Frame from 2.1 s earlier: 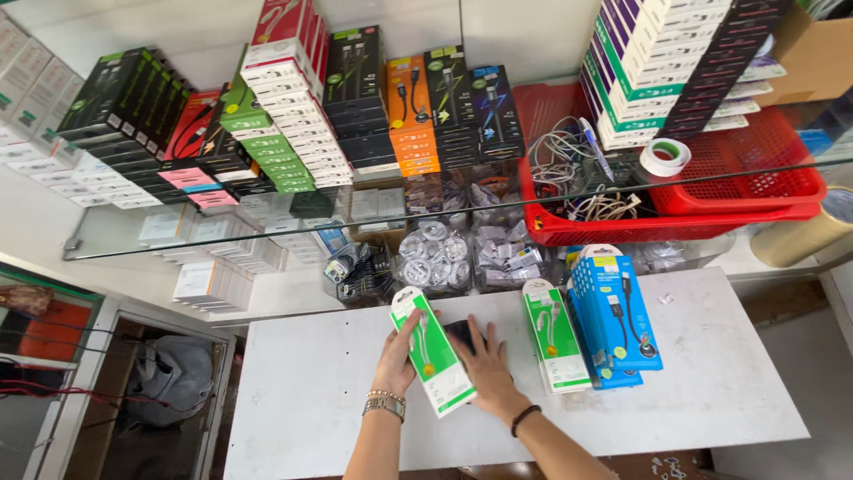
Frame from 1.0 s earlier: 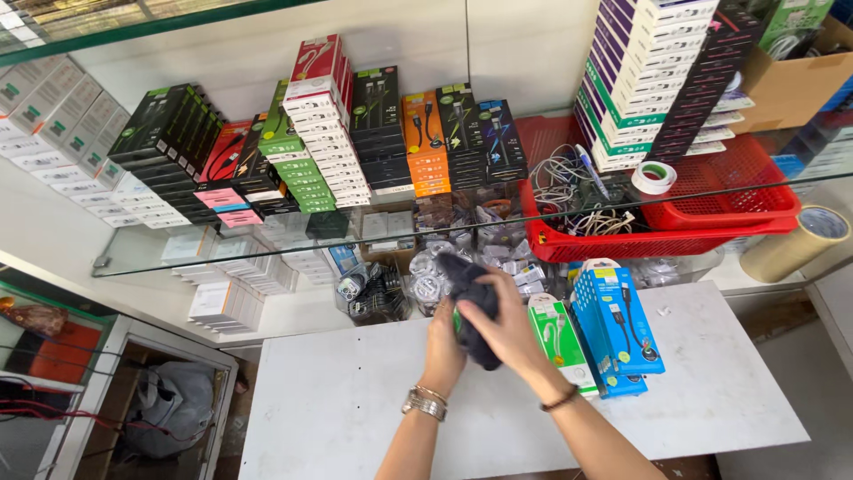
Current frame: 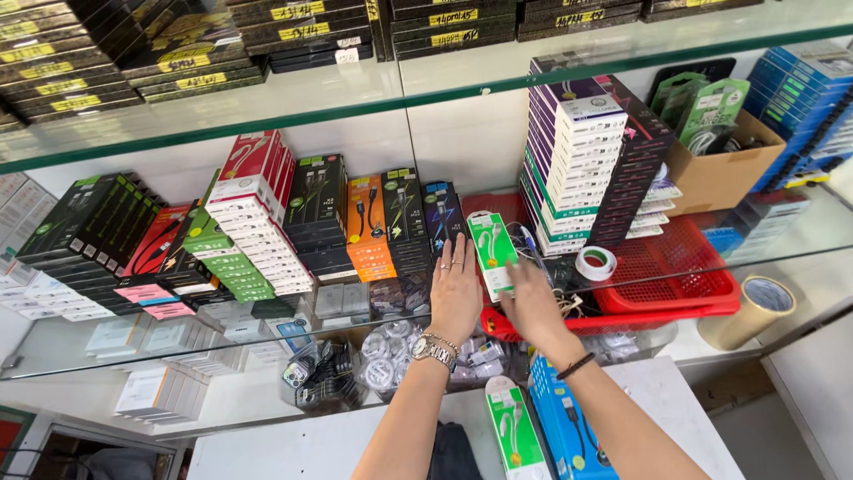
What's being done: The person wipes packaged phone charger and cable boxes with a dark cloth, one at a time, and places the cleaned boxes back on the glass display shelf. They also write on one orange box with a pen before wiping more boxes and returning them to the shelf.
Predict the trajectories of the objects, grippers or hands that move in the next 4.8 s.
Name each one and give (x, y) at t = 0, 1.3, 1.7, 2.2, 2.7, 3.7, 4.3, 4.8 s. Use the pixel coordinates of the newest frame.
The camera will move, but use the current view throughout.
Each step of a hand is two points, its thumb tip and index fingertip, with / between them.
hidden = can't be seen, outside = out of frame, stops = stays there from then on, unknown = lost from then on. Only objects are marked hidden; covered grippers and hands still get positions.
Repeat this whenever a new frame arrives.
dark cloth: (453, 456) (453, 456) (439, 477) (418, 432) (426, 471) (456, 446) stops
green and white cable box: (494, 253) (484, 224) (484, 224) (484, 224) (484, 224) hidden hidden hidden
green and white cable box: (514, 431) (425, 435) (350, 452) (389, 438) (379, 440) (493, 234) (482, 217) (475, 216)
left hand: (474, 277)/(467, 241) (420, 395)/(424, 386) (351, 397)/(358, 393) (414, 390)/(405, 380) (385, 375)/(396, 373) (475, 272)/(468, 239) (459, 301)/(459, 284) (492, 408)/(482, 407)
right hand: (502, 295)/(511, 262) (495, 407)/(500, 388) (442, 446)/(450, 420) (441, 374)/(450, 350) (431, 391)/(441, 374) (509, 257)/(520, 230) (497, 269)/(498, 254) (504, 424)/(515, 395)

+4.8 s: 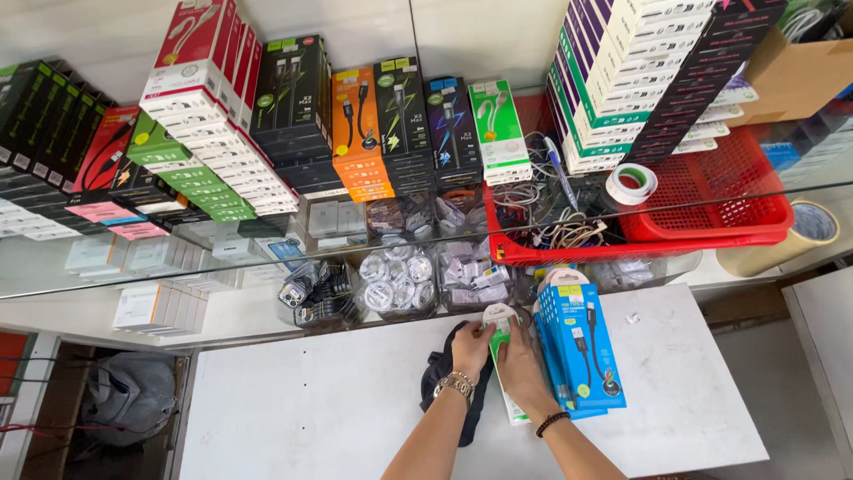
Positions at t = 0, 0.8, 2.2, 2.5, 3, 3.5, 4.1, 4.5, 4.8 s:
dark cloth: (446, 384) (415, 380) (444, 377) (444, 377) (444, 377) (444, 377) (444, 377) (449, 370) (383, 377)
green and white cable box: (507, 360) (385, 366) (421, 334) (503, 180) (498, 127) (500, 120) stops
green and white cable box: hidden (514, 360) (514, 360) (514, 360) (514, 360) (514, 360) (484, 353) (393, 368) (378, 359)
left hand: (493, 327)/(482, 325) (377, 318)/(384, 318) (413, 288)/(396, 270) (476, 195)/(463, 152) (475, 195)/(467, 144) (494, 295)/(487, 295) (494, 322)/(486, 315) (379, 318)/(389, 319) (366, 319)/(372, 312)
right hand: (504, 343)/(517, 316) (421, 362)/(425, 329) (448, 335)/(448, 311) (515, 197)/(531, 164) (504, 160)/(503, 130) (554, 212)/(540, 209) (499, 351)/(504, 326) (439, 404)/(434, 363) (404, 369)/(412, 337)

